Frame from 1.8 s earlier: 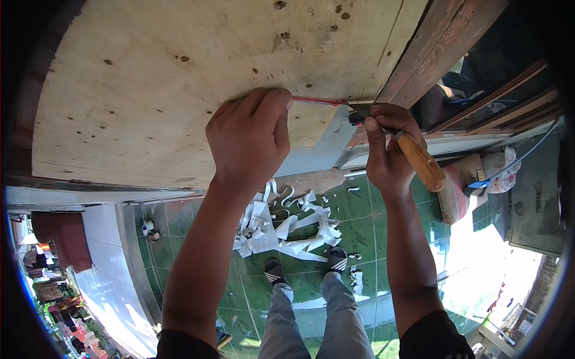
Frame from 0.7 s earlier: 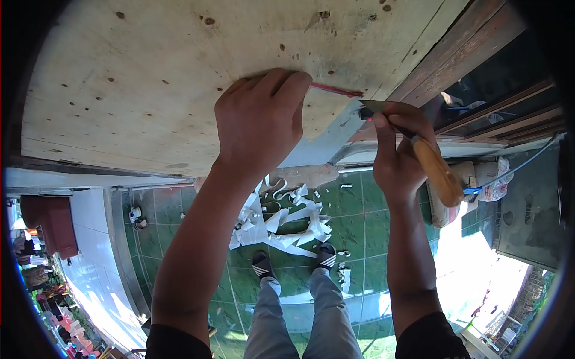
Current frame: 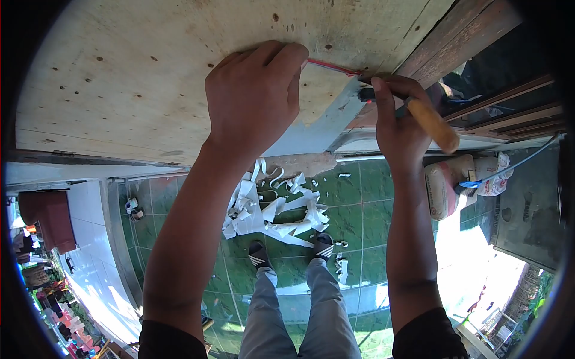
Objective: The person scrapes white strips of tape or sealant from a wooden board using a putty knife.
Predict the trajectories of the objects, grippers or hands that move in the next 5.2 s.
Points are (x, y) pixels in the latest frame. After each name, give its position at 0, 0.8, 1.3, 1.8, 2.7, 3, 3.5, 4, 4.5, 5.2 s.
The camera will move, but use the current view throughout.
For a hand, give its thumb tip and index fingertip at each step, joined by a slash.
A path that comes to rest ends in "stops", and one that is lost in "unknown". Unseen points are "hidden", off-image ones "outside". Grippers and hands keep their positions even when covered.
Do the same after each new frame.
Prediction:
putty knife with wooden handle: (410, 103) (410, 123) (415, 102) (406, 99) (436, 90) (434, 90) (433, 90) (432, 90) (432, 94) (433, 103)
red string: (319, 63) (316, 64) (314, 66) (312, 79) (396, 83) (397, 84) (394, 83) (394, 85) (394, 86) (396, 94)
left hand: (295, 63)/(297, 62) (296, 62)/(292, 57) (291, 63)/(280, 74) (292, 80)/(299, 96) (357, 80)/(356, 88) (359, 78)/(360, 83) (350, 111)/(347, 112) (363, 80)/(363, 88) (339, 127)/(342, 127) (348, 104)/(348, 110)
right hand: (373, 84)/(385, 88) (375, 92)/(390, 98) (377, 81)/(387, 85) (380, 88)/(387, 87) (409, 86)/(414, 96) (406, 86)/(410, 95) (406, 84)/(411, 93) (405, 86)/(410, 96) (405, 88)/(410, 96) (406, 96)/(410, 105)

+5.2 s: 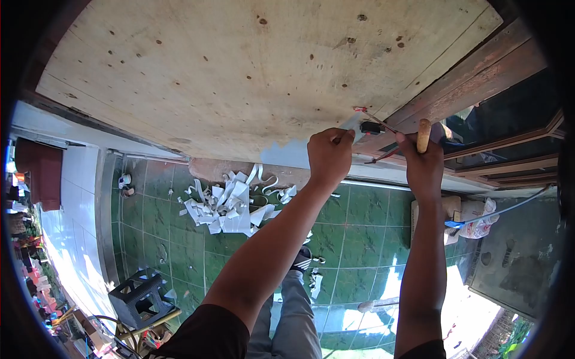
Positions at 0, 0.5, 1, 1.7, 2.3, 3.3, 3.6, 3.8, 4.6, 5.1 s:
putty knife with wooden handle: (422, 144) (419, 143) (429, 158) (400, 146) (401, 141) (407, 136) (400, 135) (401, 133) (406, 130) (406, 129)
red string: (393, 131) (399, 124) (367, 138) (345, 140) (348, 146) (383, 128) (385, 126) (382, 121) stops
short curled white tape strip: (354, 128) (315, 182) (375, 156) (363, 176) (362, 184) hidden hidden hidden hidden hidden
long white tape strip: hidden hidden hidden hidden hidden hidden hidden hidden (355, 119) (346, 134)
left hand: (350, 132)/(350, 137) (320, 182)/(314, 177) (371, 160)/(364, 130) (361, 186)/(351, 152) (359, 194)/(345, 165) (355, 125)/(346, 115) (359, 115)/(352, 119) (356, 113)/(355, 115) (359, 122)/(351, 126) (345, 143)/(342, 145)
right hand: (400, 134)/(402, 142) (404, 128)/(408, 133) (409, 137)/(414, 133) (383, 128)/(387, 129) (382, 123)/(387, 125) (391, 127)/(395, 126) (390, 127)/(396, 125) stops

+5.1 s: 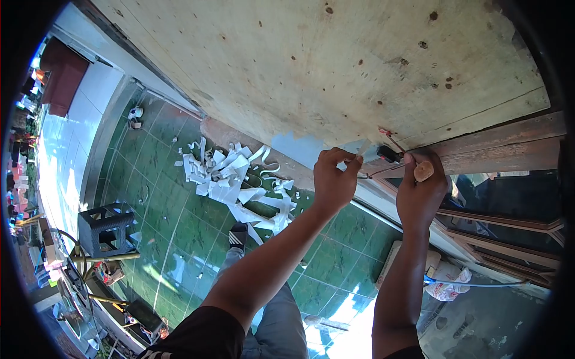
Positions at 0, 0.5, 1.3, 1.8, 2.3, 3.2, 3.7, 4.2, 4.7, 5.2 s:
putty knife with wooden handle: (421, 170) (422, 170) (420, 173) (418, 174) (414, 175) (390, 182) (371, 217) (407, 191) (411, 181) (388, 230)
red string: (402, 153) (401, 151) (398, 150) (394, 148) (393, 151) (377, 154) (366, 144) stops
long white tape strip: (363, 151) (343, 166) (311, 185) (262, 239) hidden hidden hidden hidden hidden hidden
small white tape scrap: hidden hidden hidden (312, 157) (315, 156) (205, 220) hidden hidden hidden hidden
left hand: (358, 158)/(355, 160) (336, 183)/(335, 186) (294, 214)/(294, 218) (263, 242)/(262, 246) (331, 159)/(321, 153) (206, 224)/(205, 224) (186, 191)/(187, 178) (183, 180)/(187, 178) (187, 174)/(189, 168) (271, 167)/(286, 158)
right hand: (409, 157)/(413, 157) (410, 156)/(412, 156) (405, 159)/(406, 161) (402, 158)/(406, 162) (398, 161)/(401, 162) (373, 161)/(375, 166) (361, 190)/(368, 192) (402, 166)/(406, 172) (398, 153)/(403, 163) (384, 205)/(387, 212)

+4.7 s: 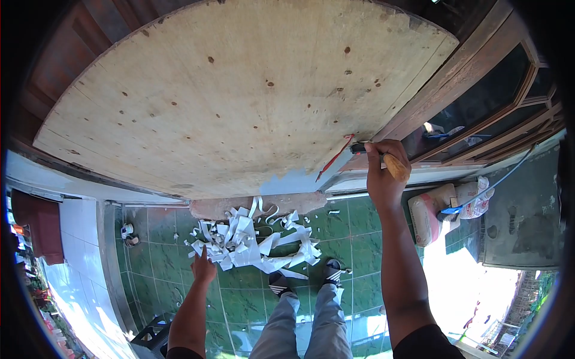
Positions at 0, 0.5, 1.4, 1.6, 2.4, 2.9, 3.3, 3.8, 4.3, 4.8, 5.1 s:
putty knife with wooden handle: (388, 159) (395, 203) (393, 239) (388, 243) (399, 172) (387, 145) (403, 188) (381, 185) (371, 184) (345, 216) (343, 245)
thin white tape strip: hidden hidden hidden hidden (336, 171) (335, 157) (331, 177) (298, 257) hidden hidden hidden
left hand: (210, 259)/(207, 253) (279, 214)/(286, 200) (352, 142)/(350, 146) (350, 163)/(350, 163) (341, 170)/(336, 160) (347, 147)/(346, 156) (337, 179)/(333, 188) (300, 263)/(301, 261) (275, 276)/(270, 272) (259, 290)/(256, 291) (249, 296)/(248, 286)
right hand: (367, 146)/(375, 151) (381, 188)/(386, 192) (385, 228)/(385, 233) (380, 232)/(380, 237) (384, 161)/(388, 165) (368, 139)/(377, 144) (386, 178)/(388, 182) (368, 171)/(371, 174) (364, 168)/(366, 168) (334, 207)/(340, 204) (332, 236)/(341, 231)

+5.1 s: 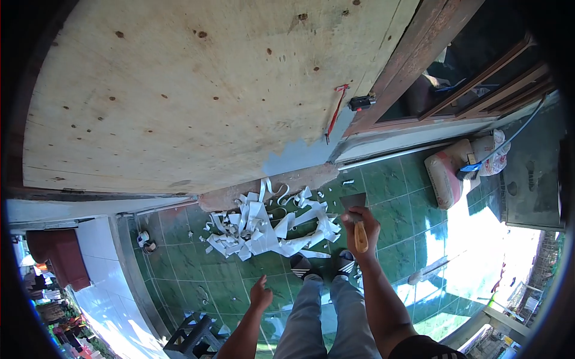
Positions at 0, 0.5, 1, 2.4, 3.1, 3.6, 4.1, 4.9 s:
putty knife with wooden handle: (358, 223) (373, 160) (371, 147) (399, 235) (410, 237) (412, 226) (410, 218) (407, 223)
left hand: (268, 287)/(266, 276) (288, 264)/(284, 257) (276, 234)/(273, 226) (372, 138)/(334, 111) (372, 130)/(338, 110) (367, 133)/(341, 111) (345, 111)/(348, 114) (348, 119)/(351, 125)
right hand: (344, 213)/(354, 206) (369, 140)/(378, 123) (367, 132)/(367, 114) (393, 224)/(395, 210) (403, 229)/(401, 217) (403, 219)/(400, 208) (401, 209)/(397, 195) (397, 215)/(394, 204)

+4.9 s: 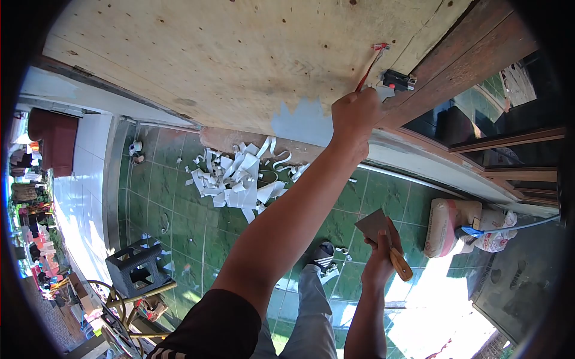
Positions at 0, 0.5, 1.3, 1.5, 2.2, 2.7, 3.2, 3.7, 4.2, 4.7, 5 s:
putty knife with wooden handle: (388, 246) (396, 234) (382, 248) (382, 251) (349, 265) (367, 245) (370, 250) (371, 253) (362, 255) (395, 196) (389, 127)
left hand: (376, 95)/(378, 104) (382, 96)/(386, 102) (376, 81)/(384, 95) (376, 83)/(383, 91) (352, 129)/(349, 135) (344, 145)/(342, 144) (373, 122)/(372, 119) (358, 98)/(358, 99) (345, 127)/(345, 129) (346, 144)/(332, 123) (368, 123)/(348, 116)
right hand: (383, 231)/(386, 218) (392, 217)/(396, 203) (377, 233)/(381, 219) (377, 235)/(380, 223) (347, 254)/(349, 245) (362, 232)/(366, 221) (366, 236)/(369, 226) (366, 241)/(369, 230) (359, 244)/(362, 234) (381, 180)/(389, 170) (379, 119)/(382, 106)

